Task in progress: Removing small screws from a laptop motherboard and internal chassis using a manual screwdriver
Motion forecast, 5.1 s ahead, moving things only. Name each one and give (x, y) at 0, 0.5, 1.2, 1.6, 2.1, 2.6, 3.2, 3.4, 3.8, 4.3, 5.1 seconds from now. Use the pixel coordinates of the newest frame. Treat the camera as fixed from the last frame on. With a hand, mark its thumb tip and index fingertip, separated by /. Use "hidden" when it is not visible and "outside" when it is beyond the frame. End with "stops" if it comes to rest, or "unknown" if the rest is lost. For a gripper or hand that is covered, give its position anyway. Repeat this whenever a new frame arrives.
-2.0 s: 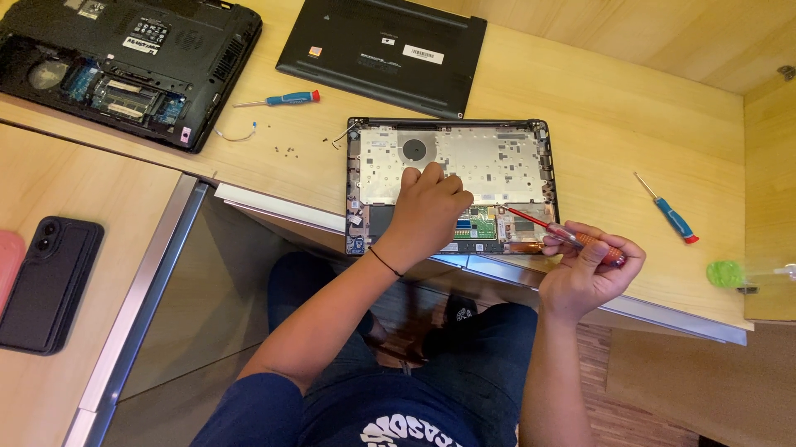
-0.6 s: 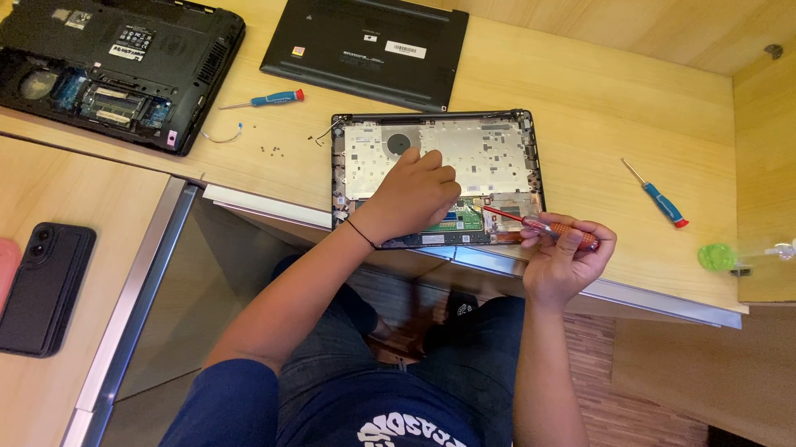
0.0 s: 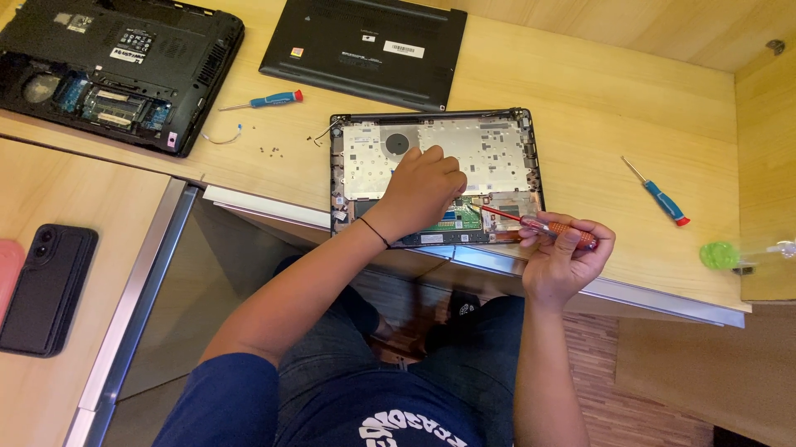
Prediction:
red screwdriver with orange grip: (540, 226) (540, 224) (538, 226) (539, 226) (539, 225) (534, 208) (518, 199) stops
left hand: (458, 190)/(457, 187) (454, 191)/(456, 191) (459, 193)/(460, 191) (451, 189)/(457, 190) (447, 195)/(455, 195) (443, 199)/(454, 196) stops
right hand: (580, 231)/(580, 225) (581, 232)/(580, 226) (581, 233)/(580, 227) (579, 232)/(579, 227) (576, 232)/(579, 226) (559, 204)/(573, 203) (539, 194)/(552, 191) (543, 194)/(555, 191) (542, 195)/(555, 190) (530, 195)/(547, 190) (533, 193)/(549, 188)

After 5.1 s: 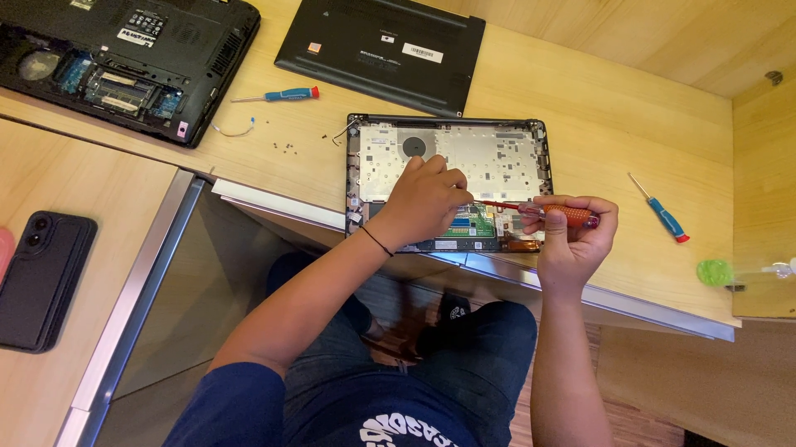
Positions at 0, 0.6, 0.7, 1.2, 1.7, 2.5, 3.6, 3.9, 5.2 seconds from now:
red screwdriver with orange grip: (535, 210) (534, 209) (533, 208) (531, 207) (533, 204) (530, 205) (505, 181) stops
left hand: (457, 203)/(468, 200) (457, 202)/(468, 200) (457, 202)/(468, 200) (456, 205)/(466, 202) (457, 195)/(468, 193) (457, 203)/(469, 200) (506, 198)/(503, 182) (502, 194)/(511, 191) (504, 202)/(516, 159)
right hand: (557, 206)/(571, 202) (554, 202)/(568, 197) (553, 202)/(568, 197) (549, 202)/(564, 197) (550, 197)/(565, 191) (544, 198)/(560, 194) (491, 185)/(536, 184) (512, 184)/(515, 178) (509, 186)/(519, 168)

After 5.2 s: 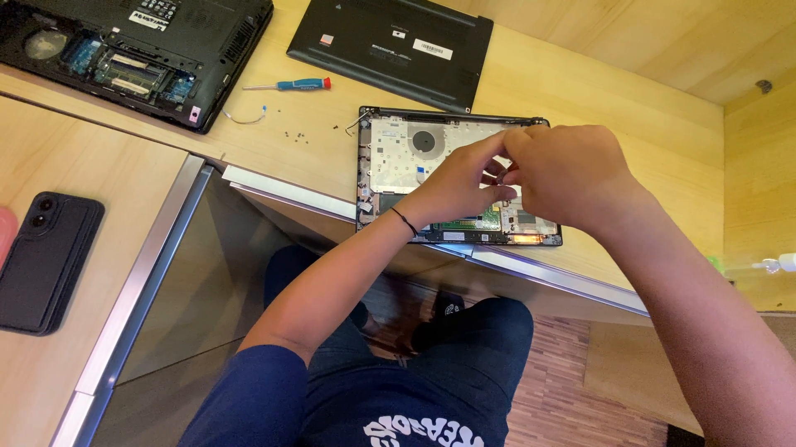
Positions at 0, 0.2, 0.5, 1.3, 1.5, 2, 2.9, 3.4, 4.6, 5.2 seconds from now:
red screwdriver with orange grip: (510, 170) (507, 171) (503, 169) (497, 171) (496, 175) (507, 181) (594, 227) (594, 229) (595, 221) (565, 198)
left hand: (513, 193)/(526, 151) (511, 179)/(521, 138) (520, 188)/(521, 128) (302, 161)/(304, 146) (267, 145)/(270, 128) (265, 106)/(273, 114) (499, 194)/(498, 201) (494, 186)/(499, 192) (489, 185)/(495, 196) (487, 190)/(495, 197)
right hand: (517, 178)/(528, 160) (509, 193)/(516, 163) (500, 164)/(523, 157) (499, 171)/(515, 165) (497, 172)/(508, 161) (507, 180)/(525, 177) (611, 236)/(622, 239) (610, 235)/(620, 237) (612, 229)/(621, 226) (583, 201)/(585, 194)

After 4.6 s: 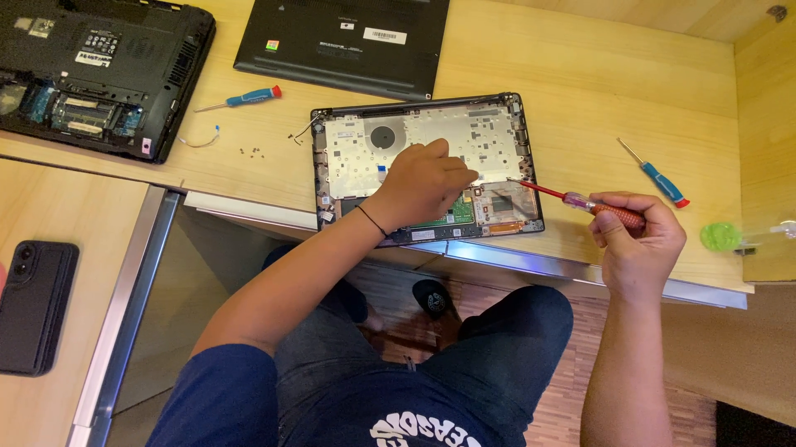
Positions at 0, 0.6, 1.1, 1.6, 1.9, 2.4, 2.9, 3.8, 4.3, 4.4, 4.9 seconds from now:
red screwdriver with orange grip: (578, 201) (536, 181) (534, 180) (512, 169) (504, 162) (490, 161) (485, 164) (493, 152) (491, 157) (491, 159) (487, 164)
left hand: (456, 176)/(464, 187) (458, 181)/(467, 188) (462, 178)/(467, 186) (468, 176)/(479, 170) (511, 186)/(507, 157) (489, 170)/(486, 169) (486, 173)/(485, 166) (504, 164)/(504, 140) (491, 172)/(498, 137) (480, 175)/(496, 140) (463, 166)/(487, 129)
right hand: (598, 209)/(609, 204) (558, 183)/(556, 176) (554, 179)/(553, 174) (531, 168)/(520, 169) (501, 145)/(523, 147) (499, 154)/(524, 150) (505, 172)/(492, 153) (521, 159)/(507, 134) (494, 152)/(507, 142) (506, 169)/(497, 138) (521, 168)/(504, 162)

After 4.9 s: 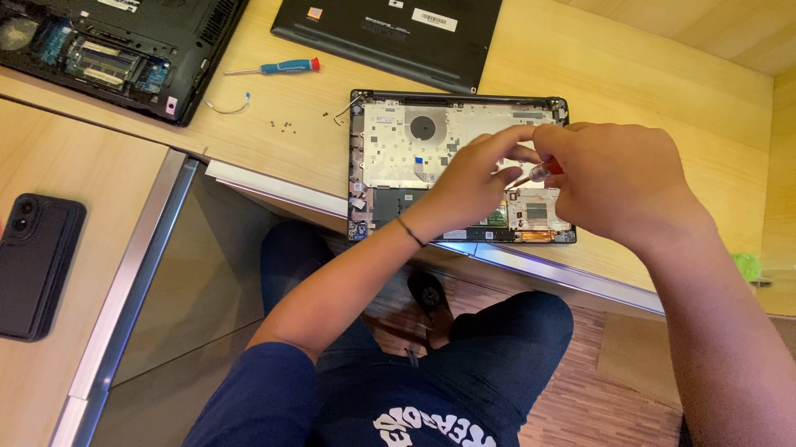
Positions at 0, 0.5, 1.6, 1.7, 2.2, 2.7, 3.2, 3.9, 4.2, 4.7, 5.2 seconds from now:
red screwdriver with orange grip: (540, 173) (553, 166) (545, 174) (547, 175) (547, 181) (624, 147) (476, 91) (490, 84) (472, 69) (450, 79) (448, 80)
tiny screw: hidden hidden hidden hidden hidden hidden hidden hidden (375, 70) (372, 87) (370, 86)
left hand: (512, 171)/(545, 137) (245, 125)/(253, 116) (262, 123)/(268, 127) (257, 122)/(267, 129) (260, 124)/(263, 127) (261, 125)/(262, 127) (263, 125)/(261, 127) (355, 98)/(354, 94) (370, 74)/(376, 67) (369, 89)/(371, 80) (373, 89)/(369, 73)
right hand: (576, 182)/(558, 173) (559, 152)/(594, 166) (582, 178)/(573, 168) (579, 181)/(577, 176) (565, 192)/(572, 180) (638, 159)/(656, 143) (483, 100)/(493, 91) (500, 88)/(514, 74) (511, 47)/(502, 51) (492, 68)/(484, 63) (490, 69)/(484, 63)

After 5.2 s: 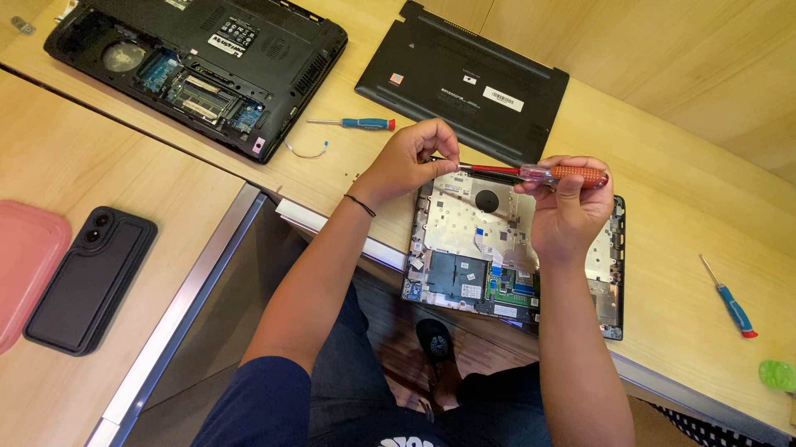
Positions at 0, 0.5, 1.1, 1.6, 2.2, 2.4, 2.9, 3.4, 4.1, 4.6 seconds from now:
red screwdriver with orange grip: (535, 173) (531, 173) (527, 176) (527, 175) (526, 174) (525, 176) (520, 180) (520, 179) (541, 175) (539, 177)
left hand: (460, 168)/(461, 154) (457, 168)/(459, 157) (454, 170)/(458, 161) (453, 168)/(462, 158) (448, 174)/(456, 173) (445, 176)/(453, 177) (451, 179)/(454, 176) (448, 178)/(452, 176) (465, 174)/(466, 162) (463, 172)/(464, 162)
right hand: (583, 174)/(570, 163) (576, 175)/(569, 164) (570, 177)/(563, 165) (572, 177)/(564, 166) (558, 170)/(557, 164) (557, 171)/(556, 164) (551, 173)/(549, 168) (552, 175)/(549, 168) (588, 175)/(577, 167) (586, 177)/(574, 168)

